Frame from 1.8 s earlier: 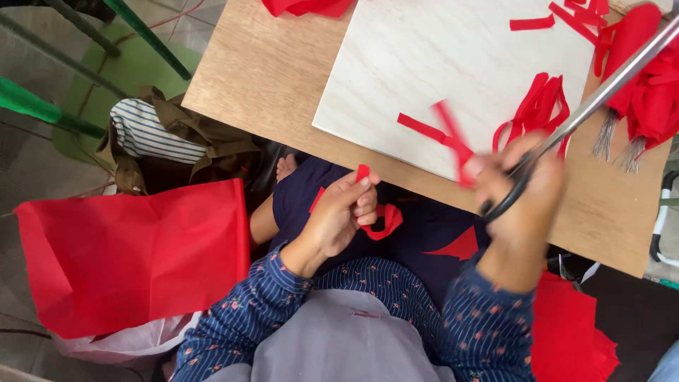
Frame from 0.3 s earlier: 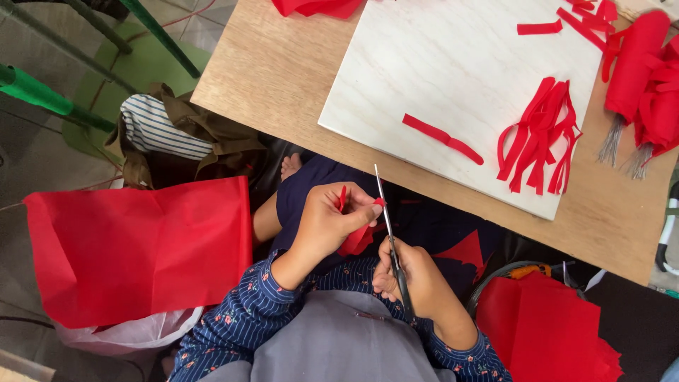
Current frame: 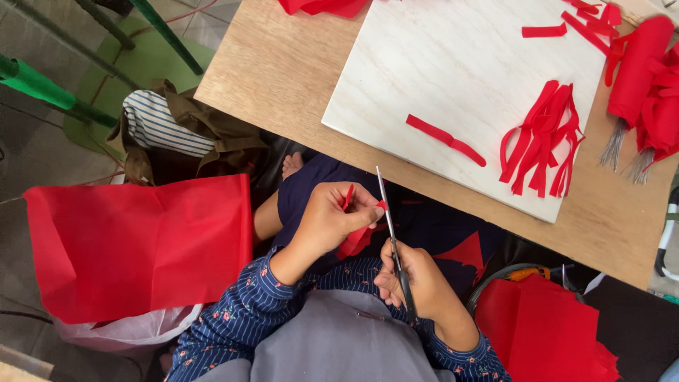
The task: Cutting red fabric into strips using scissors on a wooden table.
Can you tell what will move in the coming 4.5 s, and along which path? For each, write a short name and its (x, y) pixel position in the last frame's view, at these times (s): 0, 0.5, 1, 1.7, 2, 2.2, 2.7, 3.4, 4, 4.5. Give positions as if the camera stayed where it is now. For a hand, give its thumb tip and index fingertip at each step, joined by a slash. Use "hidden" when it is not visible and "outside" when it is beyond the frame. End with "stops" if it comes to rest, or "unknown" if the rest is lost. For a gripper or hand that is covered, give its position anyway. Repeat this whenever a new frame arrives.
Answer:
black-handled scissors: (396, 253) (397, 255) (396, 255) (389, 256) (398, 236) (399, 194) (287, 54) (279, 51) (297, 50) (297, 50)
long red fabric strips: (358, 231) (344, 229) (338, 226) (326, 223) (315, 221) (261, 228) (286, 214) (280, 178) (327, 158) (431, 233)
left hand: (384, 211)/(379, 212) (376, 216)/(376, 216) (370, 220)/(371, 220) (360, 220)/(359, 220) (341, 211)/(331, 217) (281, 187)/(290, 188) (297, 204)/(301, 203) (273, 130)/(273, 133) (342, 137)/(345, 148) (477, 189)/(468, 234)
right hand: (369, 276)/(392, 272) (379, 284)/(397, 282) (380, 290)/(398, 286) (377, 290)/(397, 286) (385, 270)/(393, 254) (397, 222)/(412, 197) (304, 64)/(304, 64) (300, 44)/(298, 50) (356, 128)/(343, 101) (480, 195)/(479, 189)

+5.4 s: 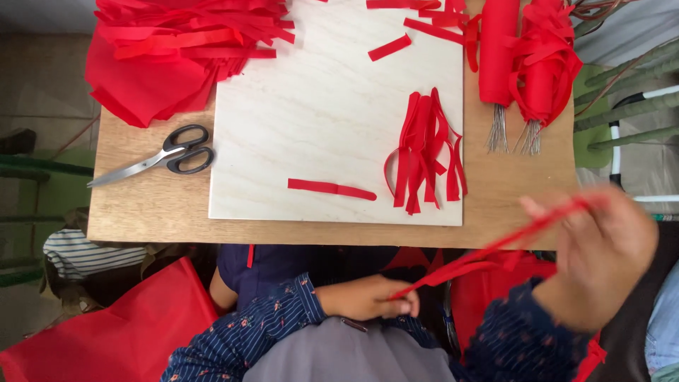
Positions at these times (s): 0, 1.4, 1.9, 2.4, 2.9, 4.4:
long red fabric strips: (483, 255) (452, 171) (452, 171) (452, 171) (452, 171) hidden
small red fabric scraps: (435, 19) (435, 19) (427, 24) (435, 28) (423, 11) (419, 3)
left hand: (407, 309)/(413, 311) (297, 196)/(301, 185) (285, 200)/(292, 193) stops
right hand: (559, 204)/(558, 197) (470, 35)/(459, 40) (452, 21)/(449, 11) (477, 28)/(473, 35) outside (429, 128)/(428, 117)

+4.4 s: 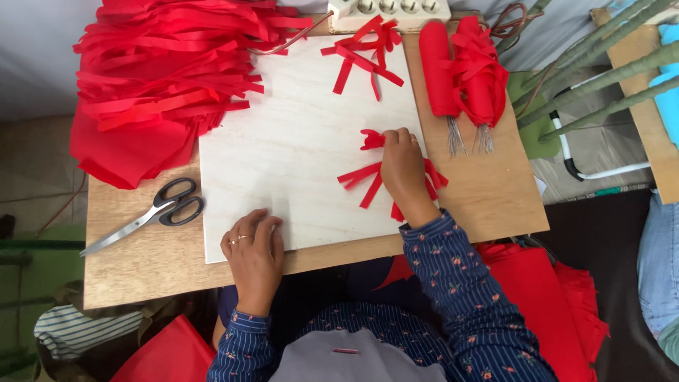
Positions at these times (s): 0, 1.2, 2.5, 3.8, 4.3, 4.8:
black-handled scissors: (151, 215) (151, 215) (142, 219) (143, 235) stops
bunch of red fabric strips: (390, 173) (432, 86) stops
left hand: (276, 229)/(278, 222) (274, 232)/(276, 223) (211, 209)/(154, 187) (337, 292)/(347, 290) (350, 276)/(356, 264) (350, 269)/(350, 255)
right hand: (393, 146)/(390, 136) (373, 80)/(367, 72) (298, 121)/(285, 100) (446, 274)/(469, 255) (452, 263)/(461, 248) (468, 250)/(493, 240)

